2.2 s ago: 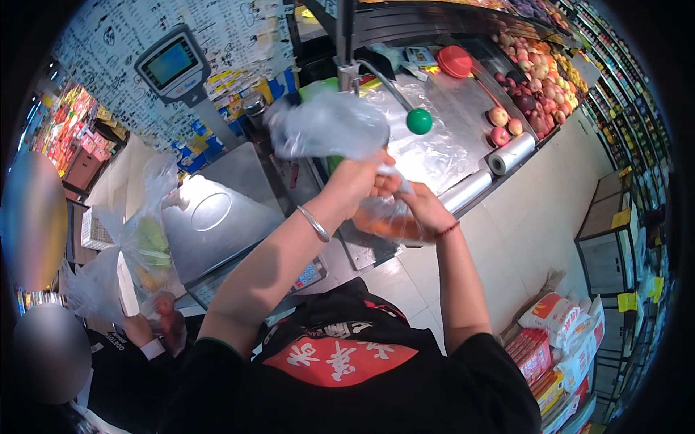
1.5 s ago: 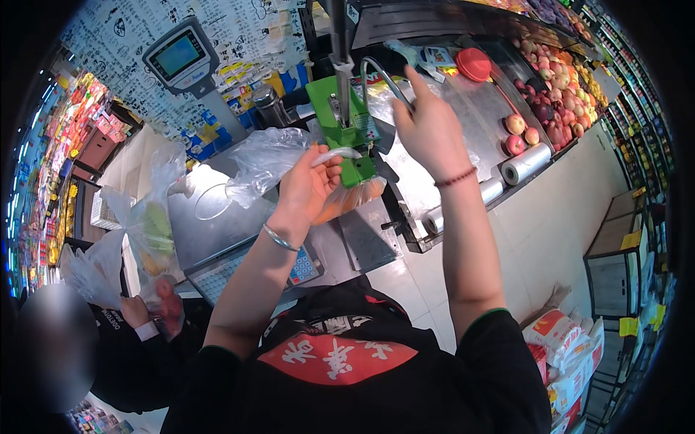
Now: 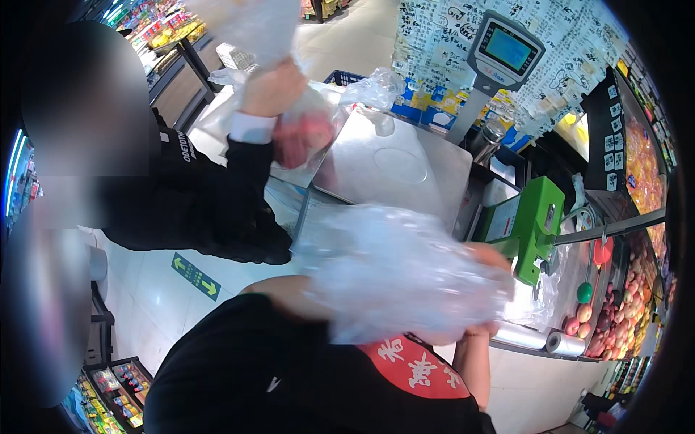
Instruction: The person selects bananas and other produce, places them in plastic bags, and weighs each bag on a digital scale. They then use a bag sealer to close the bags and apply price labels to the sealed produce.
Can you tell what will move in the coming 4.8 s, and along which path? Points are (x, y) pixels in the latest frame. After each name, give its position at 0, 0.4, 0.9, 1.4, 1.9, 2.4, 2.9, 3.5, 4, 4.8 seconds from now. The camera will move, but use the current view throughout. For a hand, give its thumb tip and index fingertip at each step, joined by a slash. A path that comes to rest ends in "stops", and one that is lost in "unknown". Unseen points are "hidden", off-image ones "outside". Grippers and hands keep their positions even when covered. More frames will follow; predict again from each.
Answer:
clear plastic bag of carrots: (410, 277) (330, 246) (291, 212) (258, 200) (248, 212) hidden hidden hidden hidden hidden
clear plastic bag of tomatoes: (301, 130) (301, 130) (372, 149) (375, 148) (382, 154) (382, 154) (382, 154) (382, 154) (384, 150) (390, 153)
left hand: (463, 292)/(470, 278) (261, 223)/(270, 215) (189, 176)/(199, 166) (166, 168)/(175, 142) (167, 156)/(171, 139) (341, 221)/(323, 230) (360, 249)/(333, 260) (368, 237)/(346, 238) (410, 120)/(392, 109) (396, 76)/(399, 90)
right hand: (441, 285)/(427, 264) (400, 158)/(423, 117) (400, 153)/(399, 141) (412, 172)/(417, 152) (439, 252)/(452, 240) (402, 286)/(418, 273) (408, 275)/(419, 271) (404, 266)/(435, 262) (417, 249)/(412, 255) (417, 250)/(412, 253)

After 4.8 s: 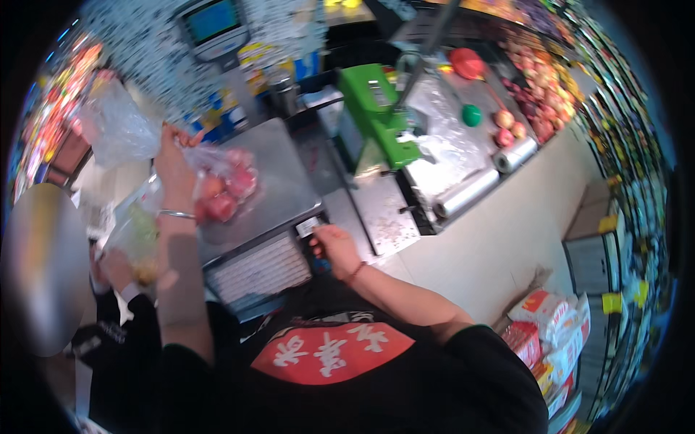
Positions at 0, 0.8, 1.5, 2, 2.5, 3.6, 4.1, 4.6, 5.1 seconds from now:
clear plastic bag of tomatoes: (220, 182) (213, 208) (381, 237) (422, 192) (382, 181) (476, 131) (454, 209) (373, 229) (247, 221)
white barcode price label: (307, 227) hidden hidden hidden hidden hidden (475, 225) (425, 229) (296, 231)
left hand: (168, 125)/(179, 133) (150, 181)/(169, 206) (413, 184)/(404, 187) (421, 129)/(420, 135) (357, 129)/(365, 131) (449, 157)/(445, 150) (484, 130)/(493, 133) (300, 62)/(327, 51) (69, 194)/(82, 154)
right hand: (315, 226)/(314, 232) (242, 186)/(238, 165) (392, 206)/(376, 208) (434, 160)/(421, 162) (472, 101)/(457, 97) (492, 124)/(478, 115) (492, 211)/(462, 199) (434, 210)/(386, 223) (322, 218)/(296, 213)

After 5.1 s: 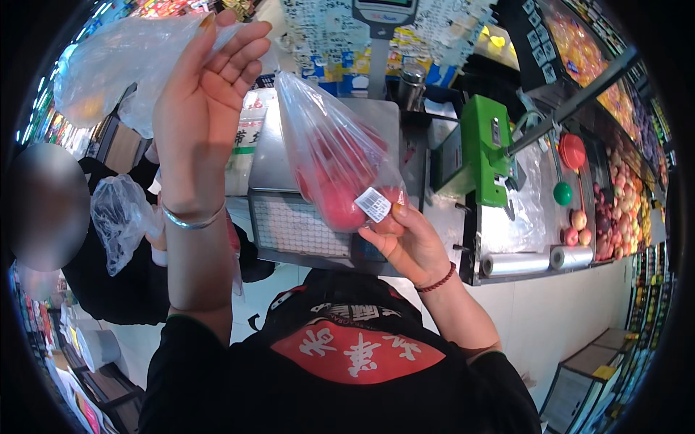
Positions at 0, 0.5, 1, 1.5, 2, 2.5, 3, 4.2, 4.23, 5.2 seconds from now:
clear plastic bag of tomatoes: (342, 168) (311, 152) (322, 145) (330, 150) (330, 152) (330, 152) (330, 152) (334, 147) stops
white barcode price label: (372, 204) (335, 187) (350, 153) (352, 158) (352, 158) (352, 158) (352, 158) (356, 159) (355, 158) (351, 164)
white barcode price label: hidden hidden hidden hidden hidden hidden hidden (371, 209) (371, 210) (375, 190)
left hand: (196, 44)/(228, 21) (159, 49)/(186, 31) (234, 74)/(252, 66) (336, 160)/(315, 118) (320, 180)/(310, 152) (310, 194)/(302, 171) (310, 197)/(306, 173) (339, 141)/(331, 146) (338, 141)/(333, 146) (326, 152)/(329, 155)
right hand: (403, 205)/(380, 189) (357, 202)/(364, 158) (363, 150)/(364, 149) (397, 182)/(406, 171) (378, 249)/(391, 236) (374, 242)/(393, 235) (366, 236)/(400, 220) (378, 213)/(376, 214) (378, 213)/(375, 213) (385, 203)/(379, 202)

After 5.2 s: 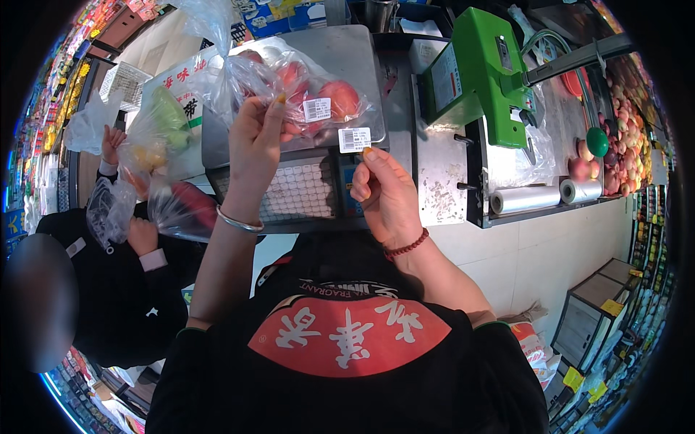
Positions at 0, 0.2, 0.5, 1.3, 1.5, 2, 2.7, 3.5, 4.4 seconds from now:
clear plastic bag of tomatoes: (291, 95) (292, 96) (292, 96) (288, 97) (288, 97) (289, 96) (285, 98) (288, 107) (146, 136)
white barcode price label: (354, 139) (351, 140) (344, 123) (323, 114) (321, 114) (322, 113) (313, 116) (331, 111) (176, 126)
left hand: (281, 103)/(286, 106) (295, 109)/(294, 111) (297, 115)/(298, 115) (291, 118)/(292, 115) (292, 118)/(293, 115) (305, 121)/(295, 114) (301, 123)/(290, 120) (281, 56)/(240, 48) (104, 68)/(105, 62)
right hand: (371, 154)/(362, 153) (368, 153)/(360, 154) (360, 138)/(352, 139) (339, 126)/(333, 129) (337, 124)/(332, 128) (336, 124)/(330, 127) (326, 166)/(324, 114) (339, 159)/(325, 112) (337, 191)/(326, 180)

